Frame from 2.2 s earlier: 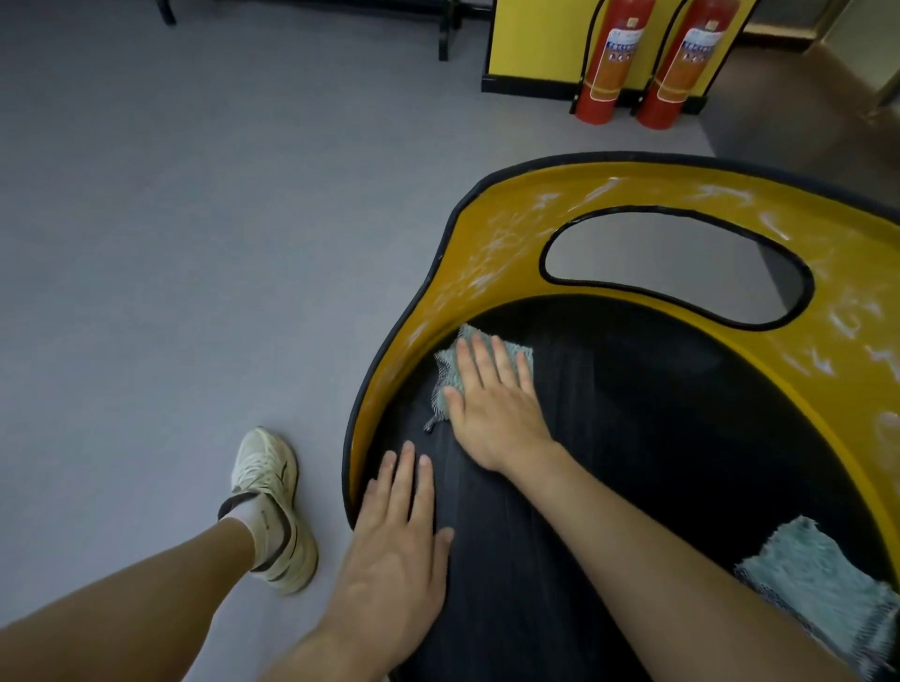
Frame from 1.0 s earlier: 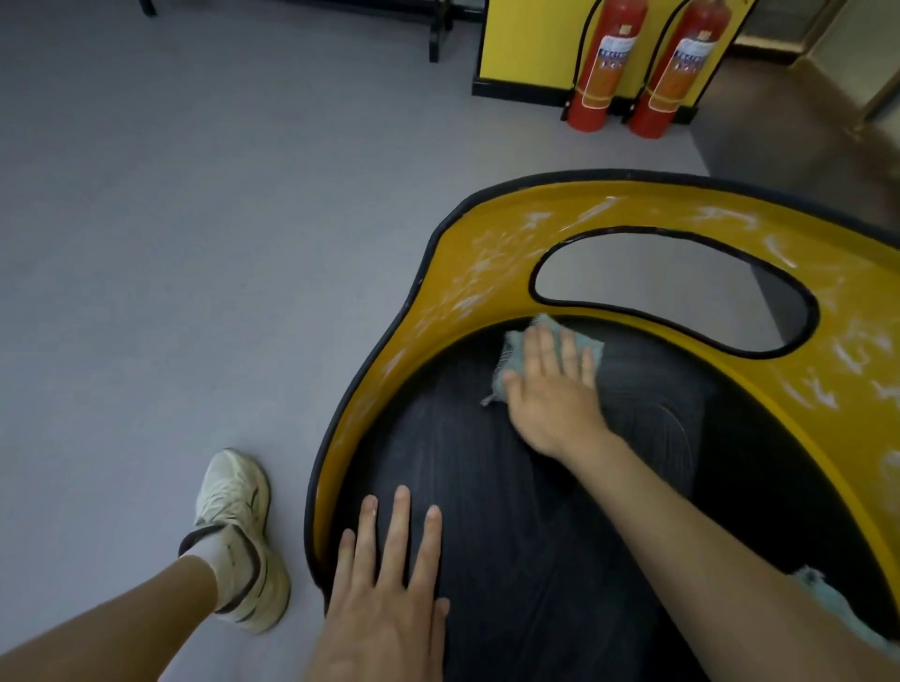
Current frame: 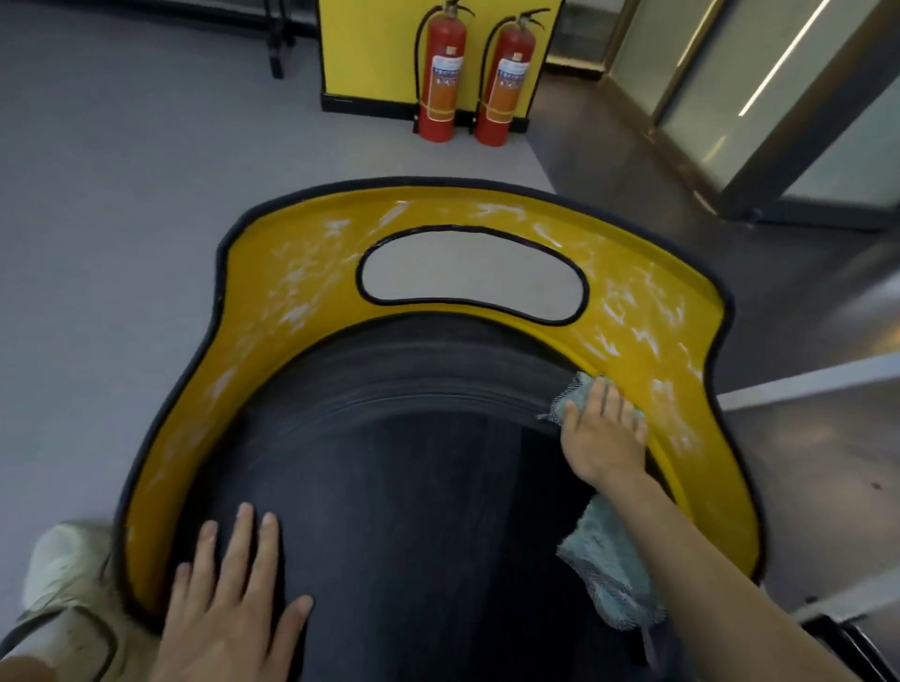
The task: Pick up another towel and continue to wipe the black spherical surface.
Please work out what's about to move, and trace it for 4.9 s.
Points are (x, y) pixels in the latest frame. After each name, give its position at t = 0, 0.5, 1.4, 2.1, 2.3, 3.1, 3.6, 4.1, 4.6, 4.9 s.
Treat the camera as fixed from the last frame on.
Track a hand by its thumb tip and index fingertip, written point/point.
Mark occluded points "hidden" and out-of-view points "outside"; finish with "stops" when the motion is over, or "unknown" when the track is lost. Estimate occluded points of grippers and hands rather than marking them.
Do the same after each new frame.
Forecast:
light blue-green cleaning cloth: (593, 411) (294, 405) (462, 562) (357, 378) (525, 376) (556, 391) (479, 417) (461, 427) (279, 484) (489, 353)
left hand: (312, 583)/(261, 537) (303, 633)/(255, 567) (278, 616)/(251, 531) (321, 586)/(270, 553) (325, 593)/(270, 560) (340, 582)/(274, 500) (332, 577)/(284, 532) (333, 572)/(285, 533) (265, 546)/(228, 458) (292, 562)/(273, 484)
right hand: (573, 401)/(601, 379) (261, 426)/(272, 371) (440, 601)/(445, 524) (339, 393)/(348, 346) (502, 382)/(517, 345) (529, 413)/(543, 389) (492, 408)/(486, 405) (453, 444)/(465, 393) (269, 526)/(255, 460) (484, 362)/(494, 328)

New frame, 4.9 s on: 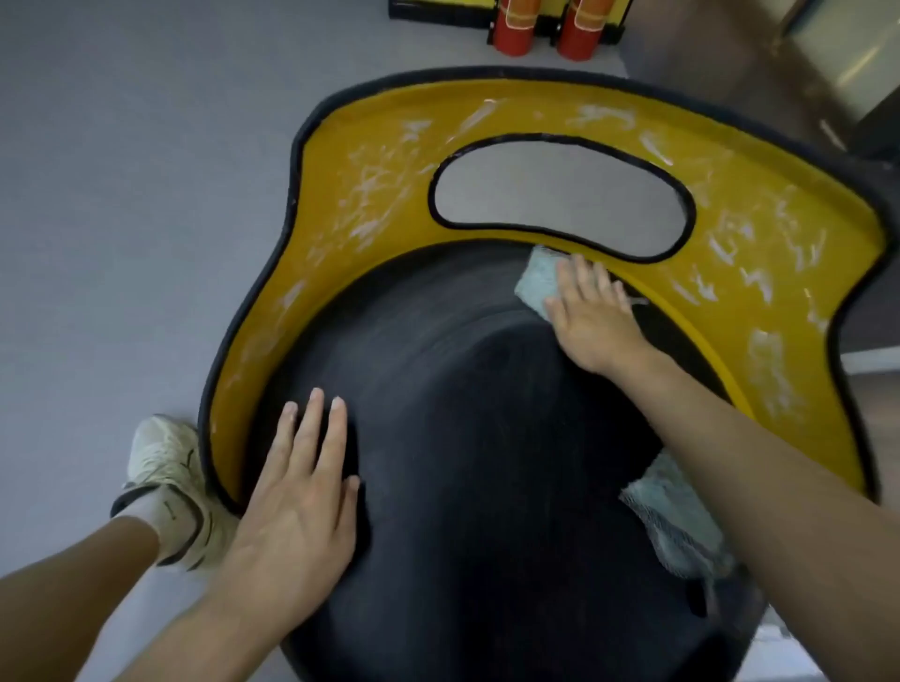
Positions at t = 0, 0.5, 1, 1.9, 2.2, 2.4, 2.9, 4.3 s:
light blue-green cleaning cloth: (560, 287) (426, 608) (449, 365) (371, 399) (264, 415) (256, 430) (250, 409) (291, 340)
left hand: (356, 469)/(339, 395) (348, 484)/(336, 414) (371, 464)/(350, 384) (265, 443)/(225, 315) (246, 482)/(221, 321) (242, 486)/(220, 321) (238, 492)/(225, 322) (274, 453)/(249, 288)
right hand: (554, 295)/(568, 260) (412, 651)/(411, 559) (438, 382)/(447, 331) (352, 420)/(356, 359) (228, 435)/(243, 375) (228, 459)/(237, 397) (224, 434)/(235, 372) (265, 380)/(289, 312)

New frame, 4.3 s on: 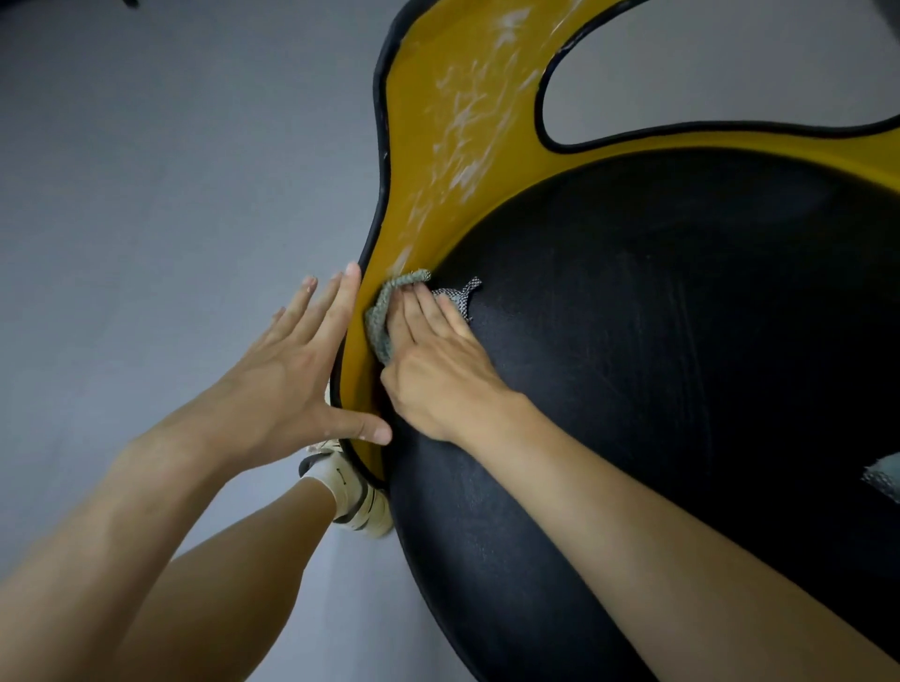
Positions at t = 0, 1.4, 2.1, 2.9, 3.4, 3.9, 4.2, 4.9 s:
light blue-green cleaning cloth: (405, 312) (392, 307) (387, 304) (429, 214) (435, 287) (442, 248) (441, 183) (421, 225)
left hand: (402, 431)/(355, 261) (397, 300)/(369, 219) (399, 303)/(369, 215) (445, 234)/(390, 129) (465, 186)/(402, 73) (470, 170)/outside (469, 174)/outside (459, 117)/outside
right hand: (386, 356)/(400, 283) (353, 339)/(373, 279) (342, 338)/(373, 271) (374, 246)/(438, 183) (372, 295)/(404, 224) (380, 274)/(410, 206) (402, 224)/(445, 162) (387, 259)/(432, 213)

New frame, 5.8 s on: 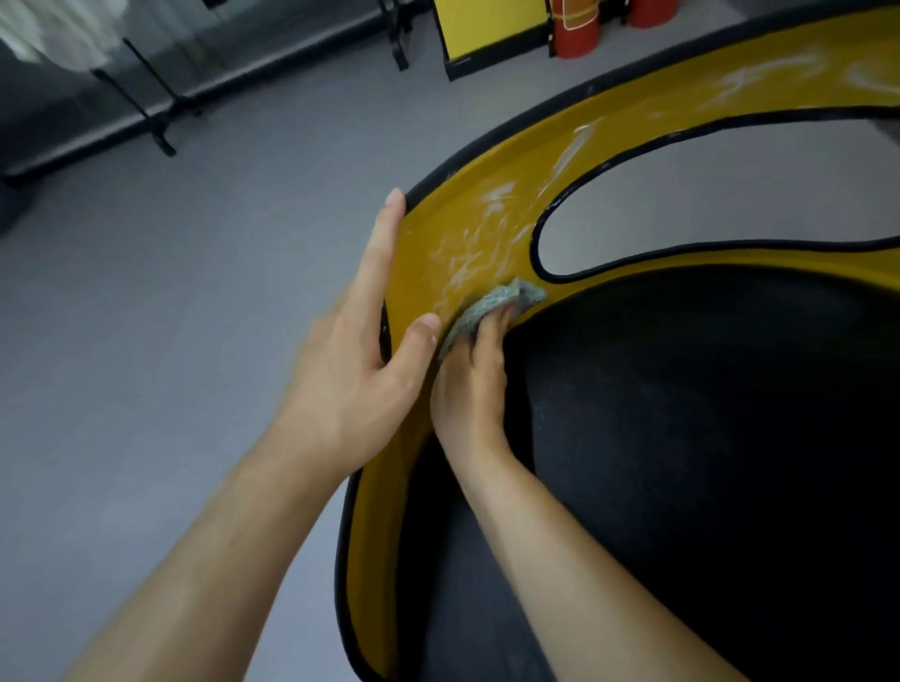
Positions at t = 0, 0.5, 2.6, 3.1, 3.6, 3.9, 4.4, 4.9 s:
light blue-green cleaning cloth: hidden hidden hidden hidden (436, 339) (453, 276) (454, 269) (435, 301)
left hand: (438, 309)/(403, 187) (433, 308)/(398, 187) (400, 302)/(406, 181) (399, 299)/(404, 181) (399, 304)/(406, 182) (399, 292)/(401, 175) (399, 294)/(403, 179) (414, 327)/(398, 185)

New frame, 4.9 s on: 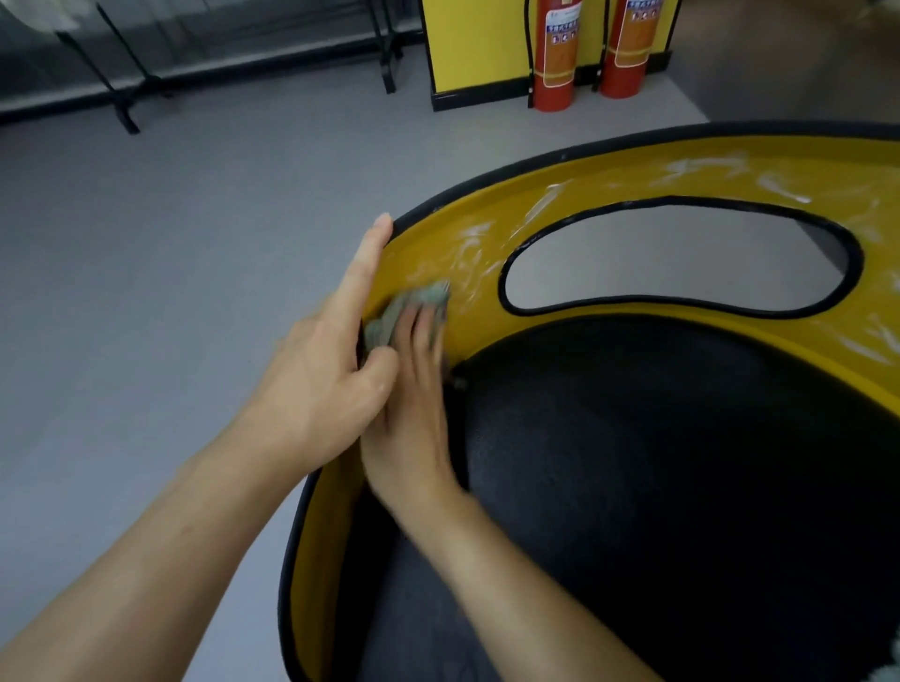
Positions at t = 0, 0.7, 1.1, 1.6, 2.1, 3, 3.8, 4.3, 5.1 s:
light blue-green cleaning cloth: (408, 318) (431, 259) (438, 267) (431, 303) (436, 296) (464, 312) (492, 267) (488, 271) (457, 296)
left hand: (388, 340)/(391, 211) (445, 354)/(382, 212) (440, 377)/(372, 217) (443, 396)/(373, 215) (450, 403)/(376, 221) (445, 400)/(375, 216) (444, 397)/(367, 222) (441, 402)/(366, 226) (448, 373)/(378, 213)
right hand: (363, 368)/(417, 299) (394, 301)/(444, 237) (402, 308)/(450, 251) (365, 346)/(442, 277) (379, 345)/(444, 266) (432, 349)/(469, 297) (478, 279)/(511, 218) (481, 302)/(508, 226) (443, 356)/(452, 276)

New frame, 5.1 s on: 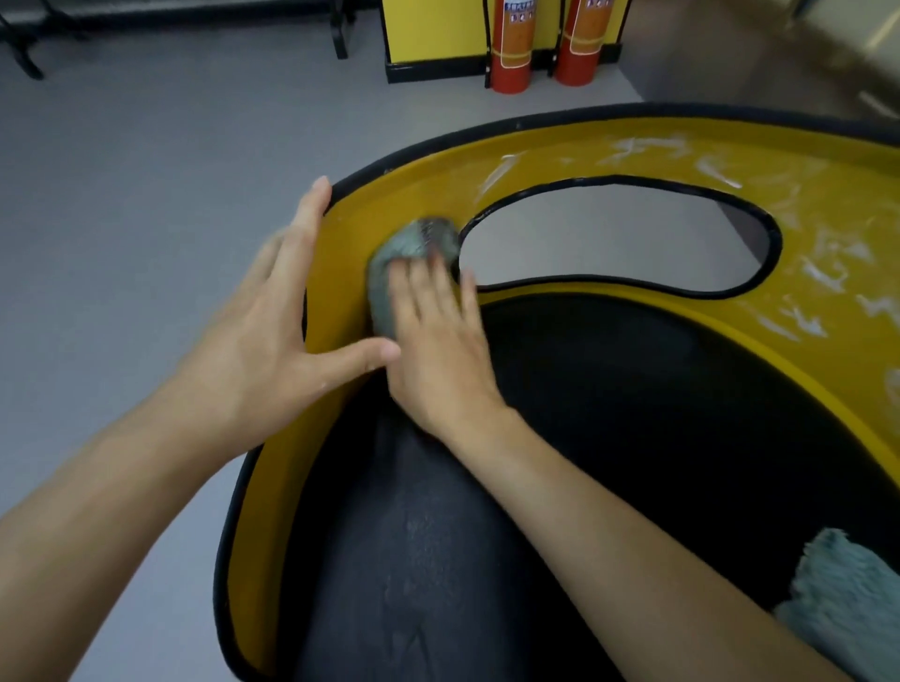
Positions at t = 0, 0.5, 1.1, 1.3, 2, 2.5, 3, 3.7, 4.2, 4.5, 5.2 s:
light blue-green cleaning cloth: (409, 269) (457, 264) (466, 212) (573, 197) (504, 192) (520, 211) (497, 240) (586, 216) (543, 215) (631, 201) (660, 189)
left hand: (398, 344)/(323, 170) (410, 285)/(366, 134) (384, 289)/(365, 147) (424, 303)/(367, 138) (432, 335)/(368, 140) (426, 335)/(368, 143) (435, 333)/(369, 140) (437, 318)/(369, 140) (511, 253)/(458, 86) (561, 247)/(516, 80) (553, 247)/(508, 93)
right hand: (395, 331)/(404, 247) (430, 340)/(439, 260) (448, 276)/(462, 190) (539, 241)/(582, 159) (433, 248)/(479, 192) (495, 225)/(527, 166) (497, 263)/(533, 183) (563, 214)/(645, 152) (487, 271)/(517, 181) (599, 253)/(677, 161) (607, 242)/(694, 156)

